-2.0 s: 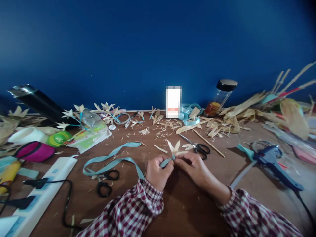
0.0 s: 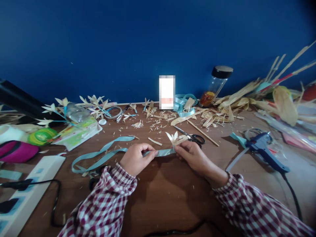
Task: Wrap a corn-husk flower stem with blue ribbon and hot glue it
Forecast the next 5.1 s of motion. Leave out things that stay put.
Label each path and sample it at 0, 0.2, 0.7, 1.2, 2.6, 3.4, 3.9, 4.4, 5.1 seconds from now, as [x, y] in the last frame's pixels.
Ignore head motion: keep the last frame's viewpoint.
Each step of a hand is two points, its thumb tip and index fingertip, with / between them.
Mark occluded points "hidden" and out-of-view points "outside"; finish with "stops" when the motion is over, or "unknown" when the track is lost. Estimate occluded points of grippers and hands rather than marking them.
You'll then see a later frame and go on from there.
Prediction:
corn-husk flower: [174, 142] [174, 141] [173, 143] [168, 149] [168, 149] [169, 150] stops
long light blue ribbon: [116, 151] [112, 150] [115, 147] [117, 144] [121, 142] [119, 144] stops
blue hot glue gun: [262, 146] [262, 146] [262, 146] [262, 146] [263, 145] [266, 145] [207, 160] [198, 162] [197, 163]
left hand: [158, 150]/[155, 155] [145, 148]/[145, 146] [164, 153]/[167, 144] [162, 158]/[163, 161] [161, 157]/[158, 161] [159, 160]/[163, 157] [160, 160]/[163, 155] stops
right hand: [174, 146]/[177, 155] [174, 146]/[177, 154] [172, 148]/[175, 156] [173, 153]/[177, 162] [272, 154]/[271, 150] [276, 158]/[267, 161] [217, 172]/[211, 173] [207, 173]/[204, 173] [205, 173]/[201, 173]

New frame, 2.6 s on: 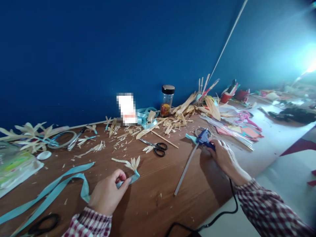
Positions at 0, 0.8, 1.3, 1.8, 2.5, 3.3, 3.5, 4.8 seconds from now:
long light blue ribbon: [72, 176] [67, 180] [64, 182] stops
blue hot glue gun: [205, 140] [197, 142] [160, 168] [155, 172] [153, 173] [160, 167] [153, 172] [150, 174]
left hand: [127, 177]/[124, 182] [124, 181]/[129, 177] [126, 180]/[129, 174] stops
right hand: [210, 145]/[210, 142] [204, 150]/[202, 153] [172, 174]/[170, 177] [166, 178]/[166, 178] [165, 179]/[165, 179] [170, 174]/[170, 177] [165, 177]/[165, 179] [163, 173]/[165, 181]

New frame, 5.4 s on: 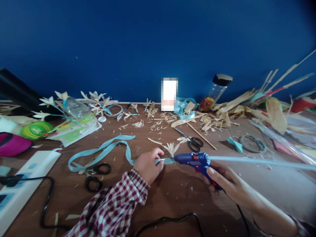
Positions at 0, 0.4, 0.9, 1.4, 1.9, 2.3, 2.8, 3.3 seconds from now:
right hand: [205, 168]/[202, 177] [204, 166]/[201, 179] [202, 166]/[203, 180] [201, 166]/[203, 180] [200, 167]/[202, 181] [199, 168]/[202, 180] [201, 169]/[204, 183] [201, 170]/[204, 183]

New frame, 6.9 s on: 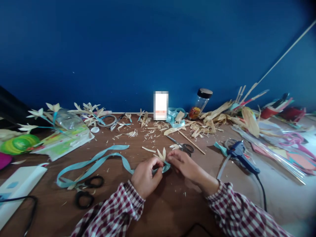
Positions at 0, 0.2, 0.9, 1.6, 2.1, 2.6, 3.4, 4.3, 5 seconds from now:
corn-husk flower: [162, 156] [166, 158] [169, 156] [169, 157] [169, 157] [168, 158] [165, 157] [168, 161] [168, 161]
left hand: [160, 168]/[163, 168] [162, 170]/[165, 170] [161, 168]/[163, 165] [156, 167]/[161, 162] [158, 171]/[161, 172] [159, 172]/[165, 173] [163, 169]/[163, 170] [164, 172]/[164, 174] [166, 174]/[165, 174]
right hand: [166, 157]/[168, 160] [167, 159]/[169, 160] [169, 161]/[171, 155] [168, 161]/[169, 154] [168, 162]/[170, 156] [167, 164]/[168, 158] [165, 163]/[168, 156] [165, 167]/[166, 170] [167, 167]/[167, 172]

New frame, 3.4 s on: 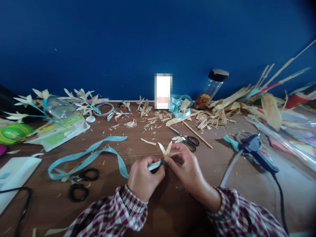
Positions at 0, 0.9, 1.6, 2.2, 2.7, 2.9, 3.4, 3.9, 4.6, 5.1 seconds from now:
long light blue ribbon: [105, 150] [105, 151] [106, 152] [106, 154] [106, 153] [107, 154] [107, 154] [107, 154] [107, 155] [105, 157]
left hand: [163, 165]/[163, 166] [164, 168]/[164, 170] [166, 170]/[165, 169] [165, 169]/[165, 172] [165, 170]/[167, 169] [165, 167]/[167, 169] [163, 164]/[165, 169] [164, 167]/[164, 169] [166, 171]/[165, 175] [166, 167]/[165, 170]
right hand: [165, 158]/[169, 150] [165, 164]/[166, 167] [167, 163]/[167, 168] [165, 165]/[165, 170] [168, 160]/[169, 165] [168, 160]/[168, 164] [169, 161]/[170, 167] [168, 159]/[168, 165] [168, 166]/[166, 169] [167, 161]/[169, 166]

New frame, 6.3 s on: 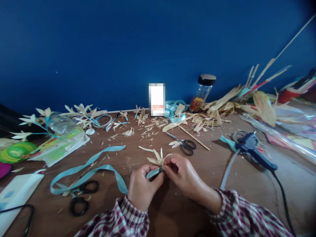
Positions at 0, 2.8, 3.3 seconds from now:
corn-husk flower: [159, 160] [160, 152] [170, 142]
long light blue ribbon: [104, 167] [113, 145] [147, 163]
right hand: [164, 167]/[164, 169] [164, 163]/[163, 161] [172, 153]/[173, 151]

